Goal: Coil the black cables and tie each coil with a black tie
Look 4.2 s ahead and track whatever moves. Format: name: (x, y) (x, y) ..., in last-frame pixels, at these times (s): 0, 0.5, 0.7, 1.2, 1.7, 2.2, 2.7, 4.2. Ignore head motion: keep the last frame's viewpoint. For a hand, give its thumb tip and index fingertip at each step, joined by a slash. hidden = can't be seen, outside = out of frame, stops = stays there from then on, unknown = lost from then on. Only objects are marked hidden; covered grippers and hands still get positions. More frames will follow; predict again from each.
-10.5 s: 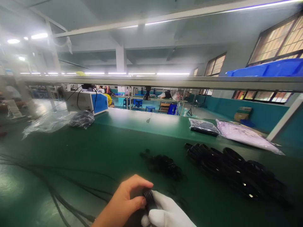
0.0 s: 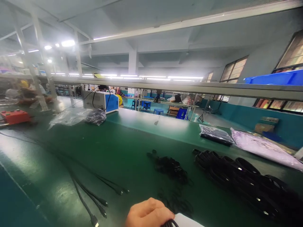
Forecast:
black cable: hidden (164, 212) (160, 212) (159, 206) (158, 208) (161, 205) (158, 208) (188, 187)

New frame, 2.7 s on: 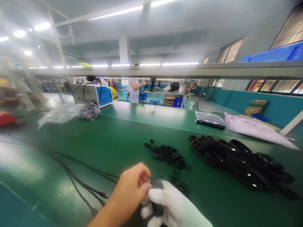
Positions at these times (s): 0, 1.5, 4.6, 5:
black cable: (157, 195) (186, 172) (170, 181) (165, 183)
left hand: (146, 183)/(148, 180) (144, 164)/(144, 167) (159, 179)/(172, 167) (154, 172)/(165, 172)
right hand: (149, 193)/(145, 192) (182, 163)/(174, 163) unknown

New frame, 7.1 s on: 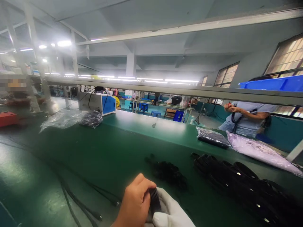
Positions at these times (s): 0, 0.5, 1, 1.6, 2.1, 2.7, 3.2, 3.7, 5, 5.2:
black cable: (154, 202) (155, 209) (156, 197) (155, 202) (156, 199) (154, 202) (154, 204) (156, 200) hidden hidden
black cable: (78, 178) (78, 178) (78, 178) (78, 178) (78, 178) (78, 178) (78, 178) (78, 178) (78, 178) (89, 180)
left hand: (146, 192)/(157, 190) (150, 206)/(157, 188) (147, 189)/(152, 179) (149, 190)/(155, 186) (156, 197)/(150, 200) (144, 195)/(155, 193) (146, 191)/(152, 186) (150, 198)/(154, 183) (133, 186)/(137, 183) (95, 185)/(99, 179)
right hand: (158, 217)/(149, 192) (161, 200)/(145, 203) (154, 204)/(151, 191) (161, 210)/(150, 189) (154, 217)/(149, 193) (151, 222)/(147, 191) (157, 205)/(147, 193) (150, 205)/(148, 191) unknown

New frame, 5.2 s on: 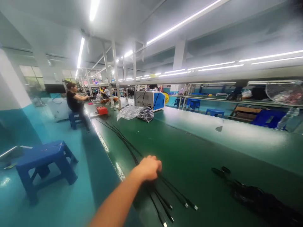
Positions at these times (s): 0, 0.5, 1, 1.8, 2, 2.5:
black cable: (154, 170) (157, 172) (213, 193) outside outside outside
left hand: (159, 177)/(162, 174) (159, 173)/(157, 171) (196, 184)/(204, 186) outside (229, 222)/outside outside

